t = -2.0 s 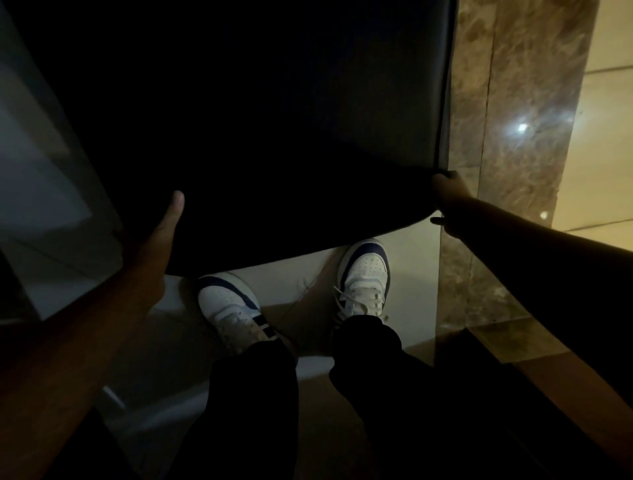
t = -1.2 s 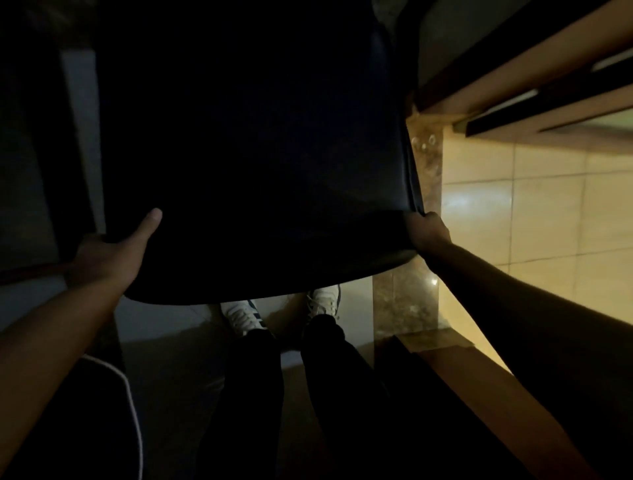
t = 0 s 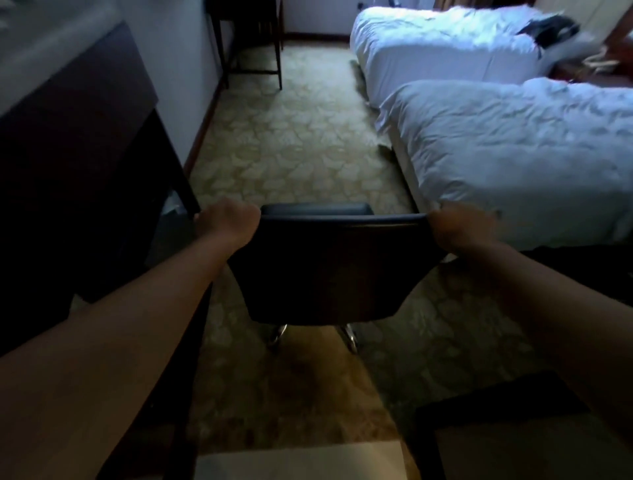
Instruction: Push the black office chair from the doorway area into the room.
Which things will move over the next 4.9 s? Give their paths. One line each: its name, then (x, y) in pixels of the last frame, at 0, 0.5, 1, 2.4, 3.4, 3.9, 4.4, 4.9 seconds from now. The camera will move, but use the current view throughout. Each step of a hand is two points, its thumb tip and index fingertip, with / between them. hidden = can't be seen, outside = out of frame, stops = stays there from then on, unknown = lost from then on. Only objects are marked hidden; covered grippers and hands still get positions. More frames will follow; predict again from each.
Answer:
black office chair: (324, 272) (329, 188) (339, 141) (328, 68) (337, 31) (343, 23) (360, 13) (365, 3)
left hand: (240, 206)/(233, 215) (257, 136)/(252, 153) (269, 106)/(267, 120) (300, 40)/(292, 53) (314, 16)/(308, 24) (322, 7)/(316, 18) (329, 1)/(325, 8) outside
right hand: (439, 203)/(438, 214) (399, 142)/(400, 156) (388, 107)/(390, 118) (377, 35)/(379, 44) (380, 5)/(381, 11) outside/(384, 2) outside outside

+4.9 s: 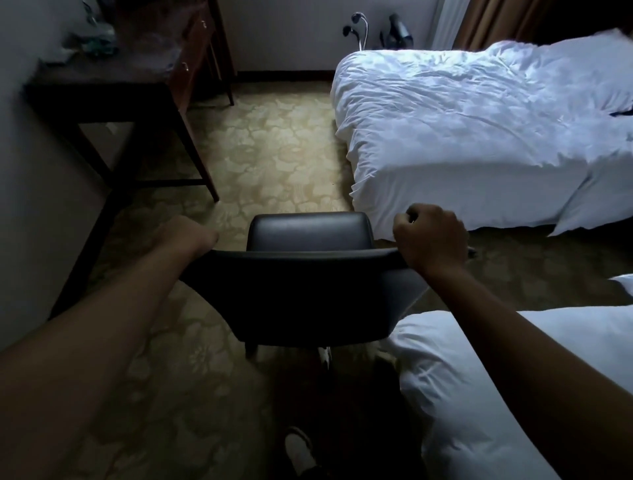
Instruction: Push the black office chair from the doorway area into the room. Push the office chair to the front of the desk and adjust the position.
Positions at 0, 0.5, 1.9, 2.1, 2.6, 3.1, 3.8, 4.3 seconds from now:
black office chair: (312, 292) (301, 190) (368, 201) (360, 187) (331, 147) (273, 112) (210, 95) (199, 78)
left hand: (214, 234)/(190, 238) (227, 149)/(222, 152) (295, 178)/(287, 194) (283, 158)/(279, 173) (256, 122)/(257, 140) (166, 110)/(172, 121) (116, 75)/(123, 89) (124, 54)/(132, 73)
right hand: (406, 216)/(412, 232) (372, 144)/(378, 158) (424, 148)/(428, 158) (416, 125)/(417, 141) (374, 93)/(375, 109) (288, 77)/(291, 95) (228, 66)/(238, 81) (232, 50)/(240, 63)

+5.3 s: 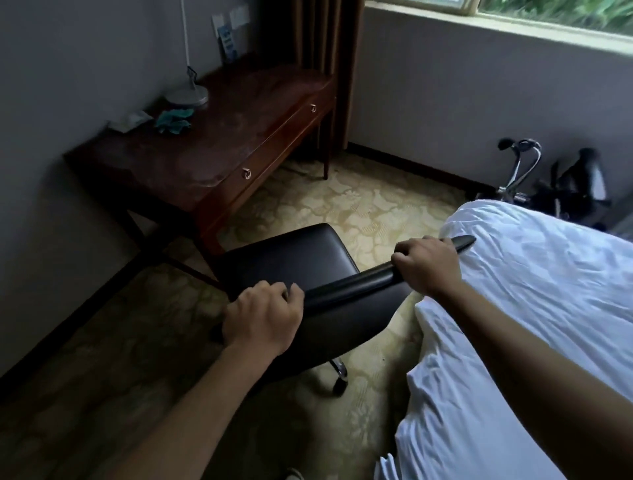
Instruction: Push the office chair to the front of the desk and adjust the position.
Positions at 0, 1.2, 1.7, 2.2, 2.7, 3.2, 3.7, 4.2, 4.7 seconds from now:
black office chair: (316, 307) (375, 209) (362, 183) (382, 136) (359, 124) (315, 120) (292, 120) (336, 125) (355, 118)
left hand: (292, 282)/(284, 310) (362, 211)/(363, 227) (381, 179)/(380, 193) (385, 148)/(389, 155) (351, 142)/(349, 149) (293, 125)/(295, 134) (260, 109)/(258, 132) (317, 125)/(318, 143) (325, 122)/(333, 132)
right hand: (397, 254)/(403, 269) (397, 192)/(410, 199) (402, 154)/(412, 158) (395, 131)/(403, 134) (370, 125)/(380, 128) (315, 108)/(324, 113) (284, 93)/(292, 99) (332, 104)/(339, 108) (344, 88)/(346, 98)

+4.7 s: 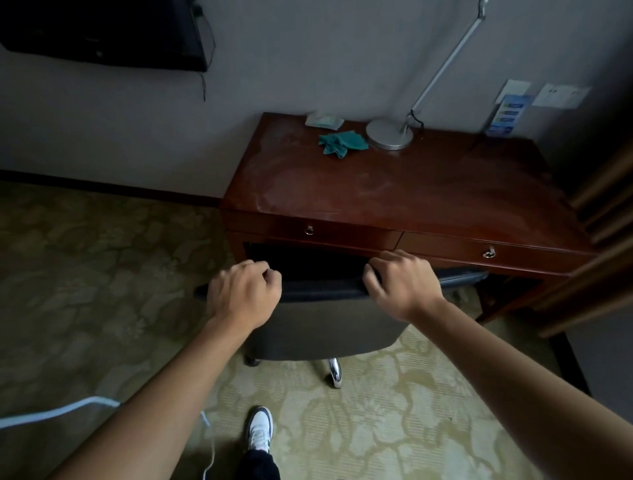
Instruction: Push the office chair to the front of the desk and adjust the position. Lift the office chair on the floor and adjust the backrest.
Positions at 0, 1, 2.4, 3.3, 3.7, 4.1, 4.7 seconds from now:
black office chair: (326, 312) (287, 202) hidden hidden hidden hidden hidden
left hand: (267, 268)/(263, 287) (244, 163)/(238, 176) outside unknown
right hand: (368, 266)/(377, 279) (322, 173)/(328, 185) outside unknown

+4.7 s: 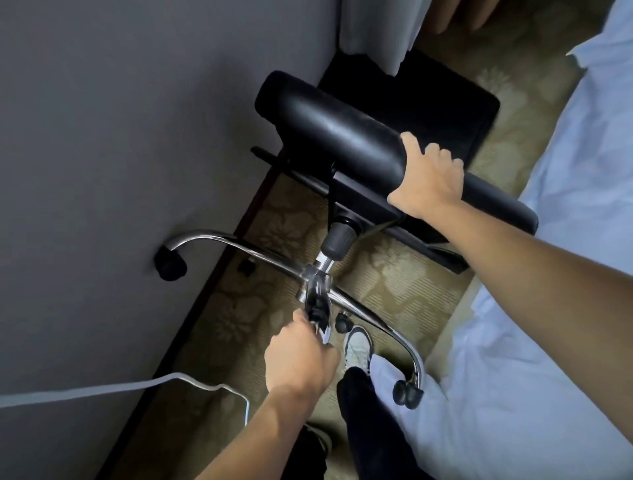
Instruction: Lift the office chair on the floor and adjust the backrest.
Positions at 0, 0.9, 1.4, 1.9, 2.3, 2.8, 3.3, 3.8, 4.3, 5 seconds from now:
black office chair: (376, 178) (360, 206) (320, 276) (300, 303) (290, 325) (282, 332) outside outside outside outside
left hand: (316, 349)/(311, 329) (249, 467)/(249, 447) outside outside outside outside unknown
right hand: (402, 198)/(408, 139) (349, 315)/(360, 267) (282, 479)/(274, 446) outside outside outside unknown

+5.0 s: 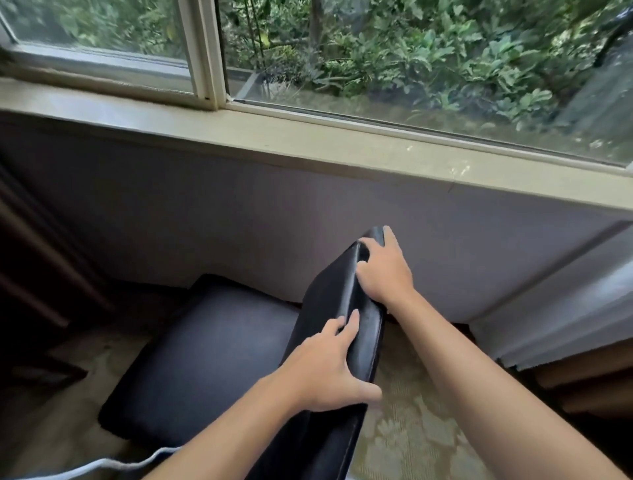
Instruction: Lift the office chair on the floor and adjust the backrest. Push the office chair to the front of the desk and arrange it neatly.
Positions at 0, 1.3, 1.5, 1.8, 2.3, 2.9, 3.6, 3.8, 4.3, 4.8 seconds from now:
black office chair: (287, 361) (331, 284) (327, 287) (332, 292) (382, 281) (367, 267) (320, 311) (283, 363) outside outside
left hand: (378, 393)/(360, 305) (374, 277)/(348, 271) (379, 267)/(353, 265) (382, 258)/(358, 272) (399, 278)/(373, 314) (374, 249)/(368, 292) (321, 307)/(323, 359) (281, 376)/(273, 448) outside outside
right hand: (368, 261)/(362, 235) (319, 214)/(330, 219) (323, 212)/(334, 218) (323, 222)/(327, 231) (364, 250)/(356, 255) (331, 223)/(338, 223) (271, 272)/(290, 260) (235, 327)/(253, 317) outside outside

